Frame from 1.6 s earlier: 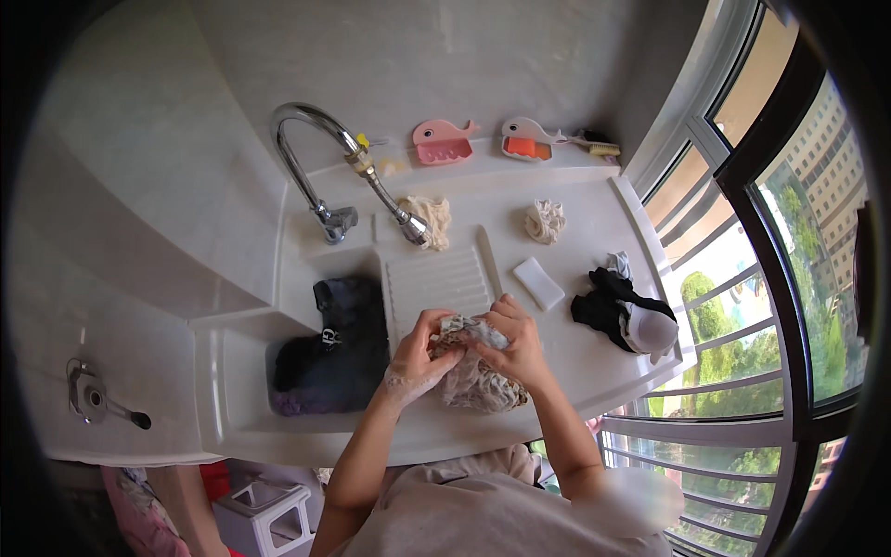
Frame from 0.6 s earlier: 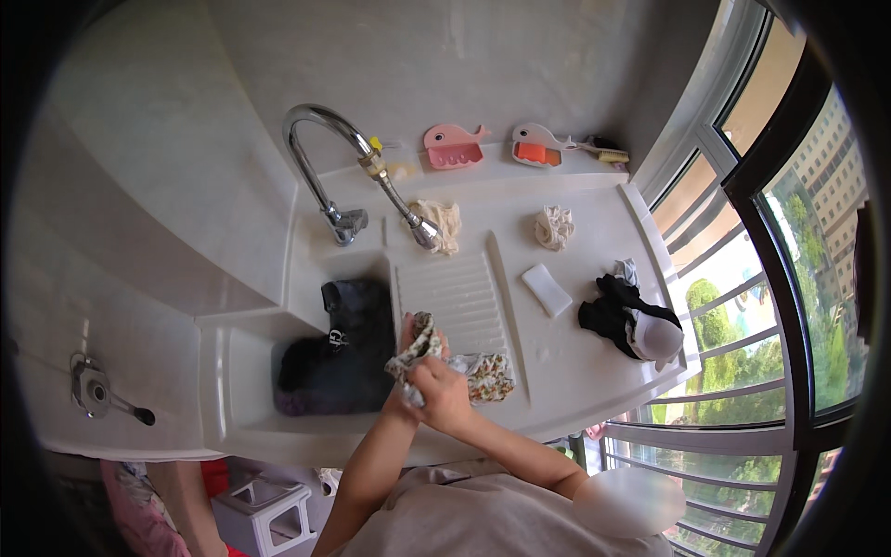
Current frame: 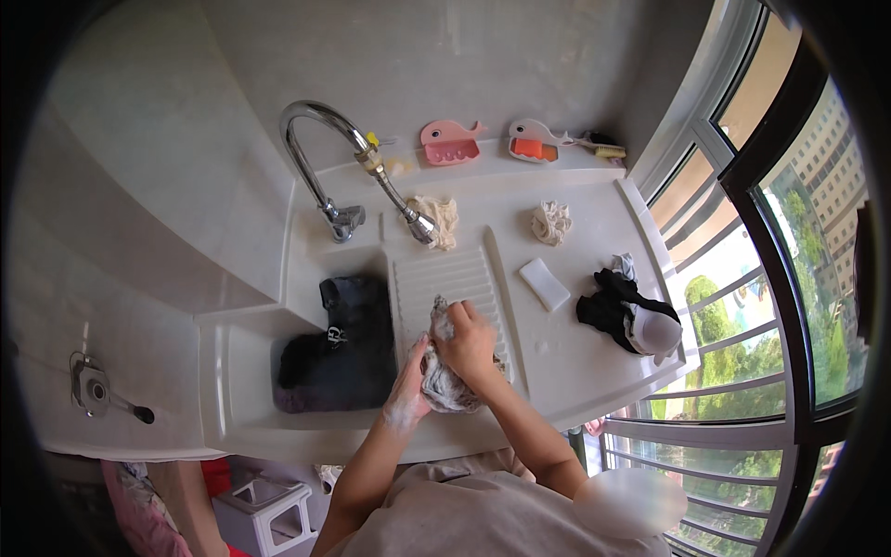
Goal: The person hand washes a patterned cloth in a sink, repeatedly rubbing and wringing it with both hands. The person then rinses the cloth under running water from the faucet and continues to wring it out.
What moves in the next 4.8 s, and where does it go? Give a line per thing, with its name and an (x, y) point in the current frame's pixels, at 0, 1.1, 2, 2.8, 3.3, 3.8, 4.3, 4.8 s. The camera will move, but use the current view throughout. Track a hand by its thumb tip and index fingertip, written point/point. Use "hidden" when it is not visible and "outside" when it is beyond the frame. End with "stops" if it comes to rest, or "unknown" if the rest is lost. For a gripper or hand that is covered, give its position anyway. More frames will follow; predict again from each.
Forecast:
left hand: (424, 337)/(445, 333) (432, 323)/(457, 316) (429, 322)/(434, 318) (412, 324)/(436, 318) (412, 309)/(441, 310) (409, 310)/(421, 300) (420, 314)/(432, 333) (430, 317)/(449, 320)
right hand: (437, 330)/(449, 316) (444, 305)/(456, 309) (454, 340)/(459, 292) (420, 334)/(435, 331) (398, 383)/(405, 374) (424, 330)/(427, 323) (391, 384)/(406, 384) (440, 319)/(454, 323)

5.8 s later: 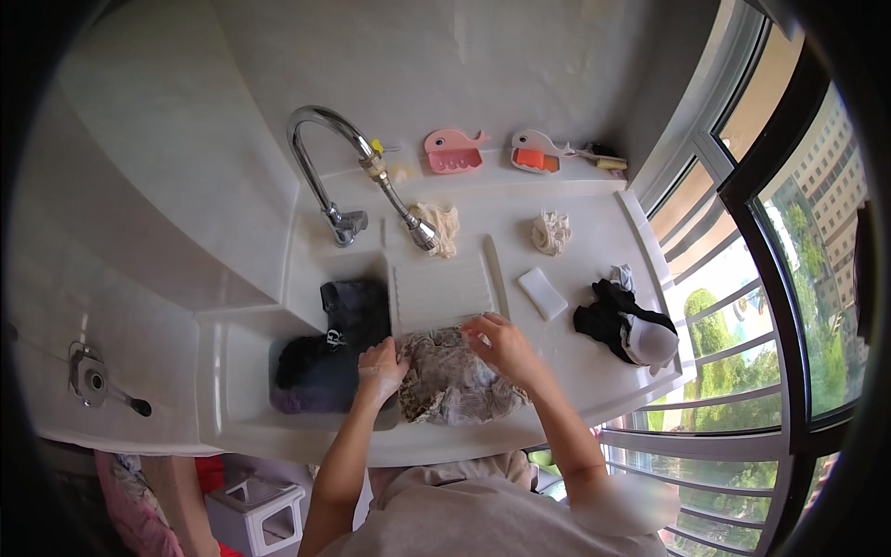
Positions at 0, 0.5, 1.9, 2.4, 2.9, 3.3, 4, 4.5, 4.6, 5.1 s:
gray and leopard-patterned cloth: (454, 376) (458, 391) (466, 391) (469, 373) (467, 384) (454, 379) (450, 384) (463, 343) (444, 342) (440, 365)
left hand: (402, 361)/(393, 348) (405, 369)/(417, 357) (440, 333)/(460, 339) (425, 359)/(423, 342) (438, 321)/(463, 315) (427, 321)/(454, 319) (415, 317)/(432, 326) (424, 346)/(428, 324) (402, 328)/(418, 316) (402, 326)/(418, 327)
right hand: (468, 342)/(468, 331) (477, 377)/(463, 354) (437, 317)/(447, 310) (509, 331)/(507, 309) (418, 335)/(433, 328) (424, 318)/(438, 318) (427, 363)/(433, 325) (475, 288)/(480, 277) (423, 353)/(433, 333) (393, 400)/(400, 376)

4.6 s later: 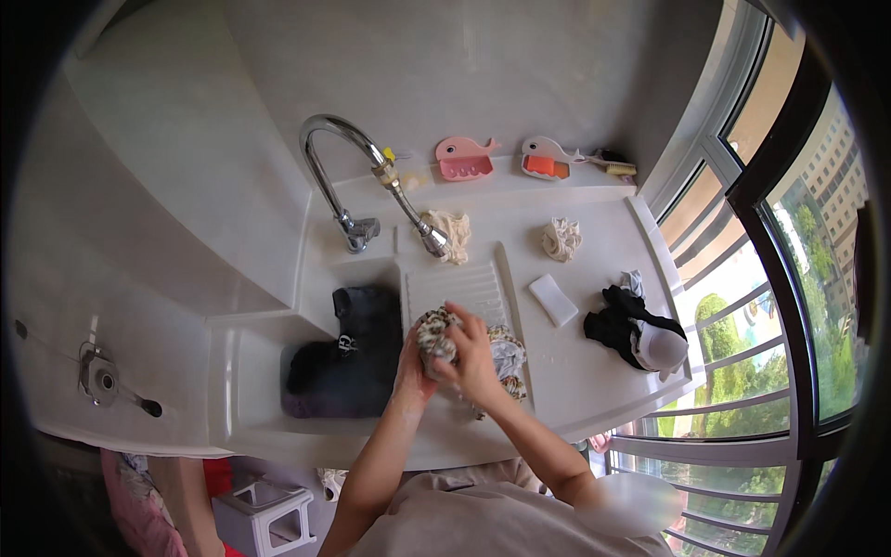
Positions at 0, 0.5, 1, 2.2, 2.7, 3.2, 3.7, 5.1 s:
gray and leopard-patterned cloth: (457, 348) (452, 371) (459, 367) (448, 365) (459, 384) (434, 357) (451, 359) (486, 337)
left hand: (414, 334)/(431, 322) (415, 332)/(431, 333) (422, 331)/(452, 340) (418, 338)/(437, 337) (442, 337)/(464, 338) (422, 330)/(440, 332) (429, 342)/(449, 332) (426, 348)/(436, 333)
right hand: (435, 359)/(445, 339) (404, 405)/(412, 381) (416, 369)/(431, 354) (410, 379)/(427, 361) (446, 336)/(463, 322) (402, 394)/(408, 363) (427, 375)/(438, 354) (529, 272)/(522, 266)

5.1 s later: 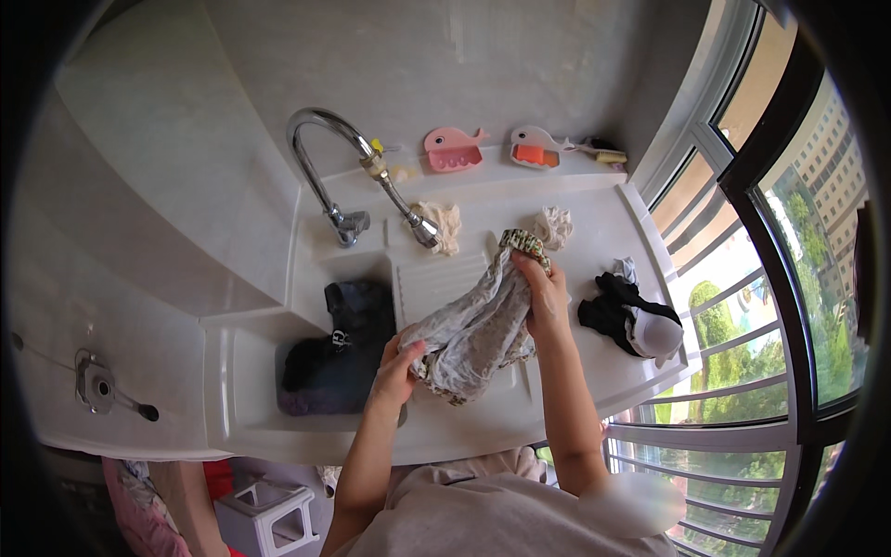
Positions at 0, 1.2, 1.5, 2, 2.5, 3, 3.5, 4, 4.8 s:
gray and leopard-patterned cloth: (476, 327) (457, 359) (465, 333) (450, 359) (442, 337) (416, 336) (419, 331) (451, 353) (466, 328)
left hand: (417, 340)/(426, 326) (430, 331)/(451, 326) (400, 336)/(408, 324) (422, 319)/(443, 313) (370, 311)/(412, 304) (404, 330)/(424, 324) (411, 326)/(433, 320) (419, 326)/(437, 323) (429, 360)/(435, 348)
right hand: (516, 260)/(509, 254) (430, 333)/(442, 319) (493, 278)/(496, 264) (429, 323)/(443, 302) (475, 288)/(476, 283) (402, 380)/(405, 361) (418, 342)/(430, 329) (457, 295)/(465, 284) (506, 375)/(502, 338)

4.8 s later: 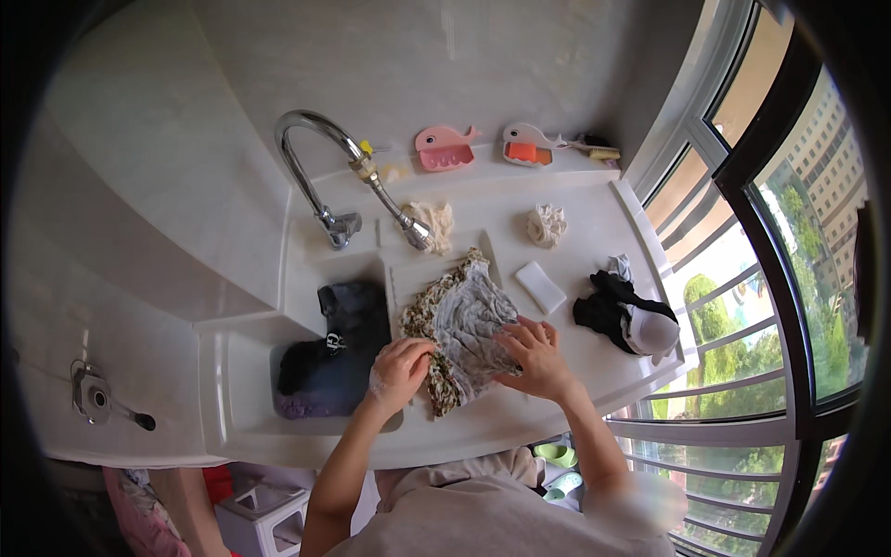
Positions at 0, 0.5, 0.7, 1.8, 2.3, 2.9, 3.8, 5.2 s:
gray and leopard-patterned cloth: (462, 329) (476, 337) (474, 336) (477, 375) (464, 352) (449, 372) (467, 394) (458, 351)
left hand: (425, 362)/(432, 349) (441, 328)/(430, 310) (451, 313)/(427, 292) (442, 374)/(444, 347) (421, 317)/(430, 306) (426, 308)/(452, 313) (438, 325)/(456, 336) (414, 324)/(411, 305)
right hand: (503, 375)/(499, 338) (520, 357)/(520, 344) (518, 343)/(530, 325) (508, 348)/(506, 324) (504, 309)/(505, 301) (403, 348)/(425, 339) (415, 348)/(428, 349) (501, 326)/(532, 303)

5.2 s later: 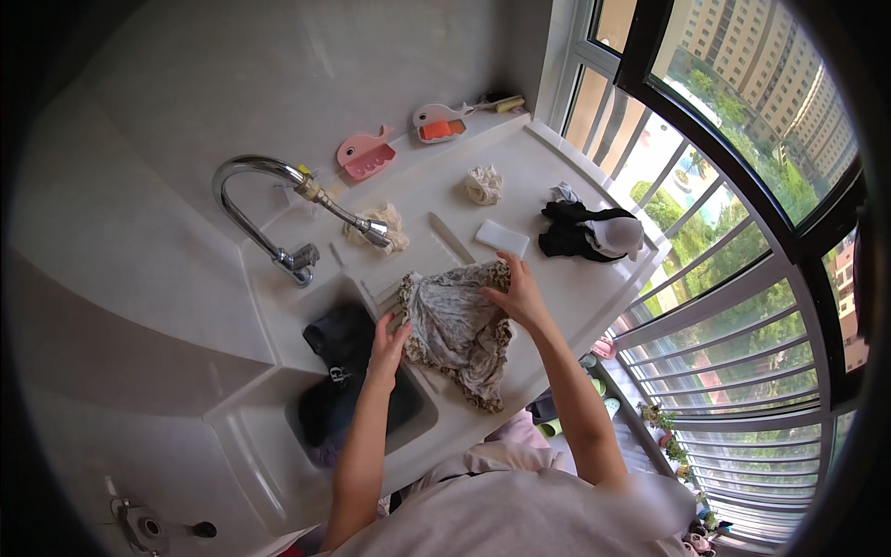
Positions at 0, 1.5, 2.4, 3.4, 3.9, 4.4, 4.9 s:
gray and leopard-patterned cloth: (455, 327) (468, 369) (453, 328) (462, 321) (455, 312) (430, 364) (434, 358)
left hand: (405, 320)/(393, 307) (425, 315)/(451, 308) (399, 313)/(407, 307) (468, 363)/(439, 304) (459, 344)/(452, 299) (399, 322)/(425, 308) (406, 318)/(424, 311)
right hand: (483, 288)/(500, 256) (419, 296)/(431, 301) (483, 257)/(496, 258) (514, 331)/(519, 302) (454, 275)/(447, 236) (402, 329)/(412, 308) (410, 303)/(422, 297)

